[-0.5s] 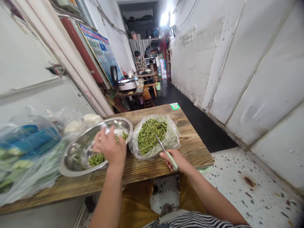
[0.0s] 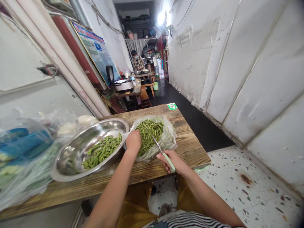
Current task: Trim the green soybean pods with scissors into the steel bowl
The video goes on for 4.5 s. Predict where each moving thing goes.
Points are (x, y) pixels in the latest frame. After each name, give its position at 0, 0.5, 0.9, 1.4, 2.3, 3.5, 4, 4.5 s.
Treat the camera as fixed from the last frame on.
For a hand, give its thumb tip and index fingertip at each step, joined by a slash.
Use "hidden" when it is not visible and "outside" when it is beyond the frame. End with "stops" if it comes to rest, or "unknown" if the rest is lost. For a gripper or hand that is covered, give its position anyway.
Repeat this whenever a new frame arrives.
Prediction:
green soybean pod: hidden (148, 141) (145, 140) (148, 142) (146, 142) (144, 147) (144, 147) (141, 143)
left hand: (139, 136)/(141, 135) (151, 140)/(151, 139) (149, 140)/(148, 139) (150, 142)/(151, 143) (147, 141)/(144, 140) (145, 146)/(147, 145) (147, 146)/(148, 148) (144, 141)/(144, 142)
right hand: (155, 156)/(158, 159) (156, 158)/(160, 160) (154, 159)/(158, 160) (155, 158)/(160, 159) (153, 156)/(159, 161) (154, 162)/(158, 163) (156, 163)/(160, 162) (155, 161)/(159, 161)

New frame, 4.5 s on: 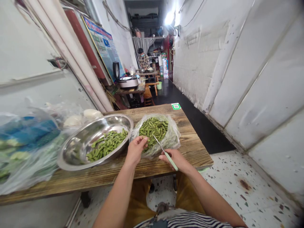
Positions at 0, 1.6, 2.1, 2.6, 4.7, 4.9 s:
green soybean pod: (145, 139) (151, 134) (151, 134) (153, 140) hidden hidden
left hand: (149, 137)/(148, 139) (150, 135)/(151, 134) (153, 135)/(154, 134) (156, 139)/(156, 139) (107, 135)/(108, 138) (125, 133)/(125, 137)

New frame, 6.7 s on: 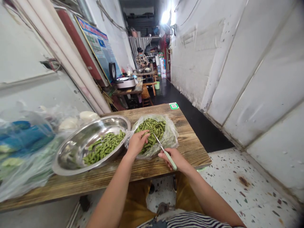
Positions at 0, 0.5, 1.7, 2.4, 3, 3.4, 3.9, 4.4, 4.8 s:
green soybean pod: (146, 134) (147, 138) (146, 139) (149, 139) (146, 136) (152, 139) (152, 140) (148, 138) (148, 140)
left hand: (149, 134)/(150, 132) (151, 137)/(150, 138) (149, 135)/(147, 138) (150, 136)/(147, 138) (147, 135)/(147, 135) (154, 140)/(155, 140) (154, 141)/(154, 141) (149, 135)/(150, 136) (153, 138)/(150, 139)
right hand: (157, 155)/(161, 156) (157, 154)/(160, 156) (156, 154)/(162, 160) (156, 155)/(163, 161) (159, 151)/(165, 156) (160, 153)/(164, 158) (159, 157)/(166, 161) (157, 153)/(162, 158) (155, 155)/(161, 160)

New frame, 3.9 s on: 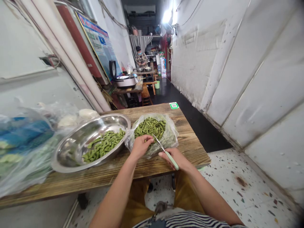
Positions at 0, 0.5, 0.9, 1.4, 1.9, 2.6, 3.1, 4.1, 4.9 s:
green soybean pod: (152, 139) (148, 137) (148, 139) (133, 135) hidden hidden hidden hidden hidden
left hand: (154, 140)/(154, 140) (150, 134)/(151, 135) (153, 137)/(150, 138) (136, 132)/(134, 132) (152, 139)/(156, 138) (152, 133)/(151, 134) (153, 137)/(152, 138) (152, 138)/(150, 137) (152, 142)/(153, 141)
right hand: (158, 156)/(165, 160) (157, 152)/(161, 158) (155, 153)/(161, 159) (157, 151)/(163, 156) (160, 148)/(164, 154) (157, 153)/(160, 155) (155, 152)/(160, 156) (154, 153)/(161, 158) (158, 152)/(162, 156)

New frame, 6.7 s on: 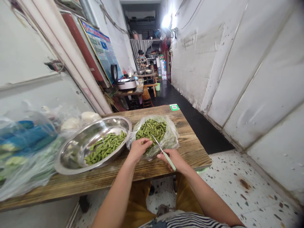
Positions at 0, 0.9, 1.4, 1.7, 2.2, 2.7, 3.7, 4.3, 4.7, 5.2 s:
green soybean pod: hidden hidden hidden hidden (150, 142) (148, 141) (119, 135) hidden hidden hidden
left hand: (154, 141)/(150, 142) (151, 137)/(149, 145) (137, 137)/(139, 134) (154, 144)/(156, 145) (153, 142)/(152, 142) (151, 139)/(147, 140) (124, 135)/(120, 134) (147, 141)/(147, 144) (147, 140)/(148, 141) (150, 142)/(150, 144)

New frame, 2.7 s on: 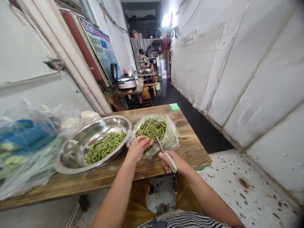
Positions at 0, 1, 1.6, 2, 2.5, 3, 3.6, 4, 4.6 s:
green soybean pod: (148, 141) (119, 135) hidden hidden hidden hidden hidden hidden hidden
green soybean pod: hidden hidden hidden (144, 141) (148, 143) (149, 142) (148, 141) (149, 143) (132, 136)
left hand: (151, 138)/(147, 139) (124, 135)/(120, 133) (147, 141)/(147, 143) (147, 139)/(148, 141) (150, 141)/(150, 143) (151, 141)/(149, 141) (151, 140)/(150, 139) (152, 142)/(153, 143) (134, 137)/(135, 135)

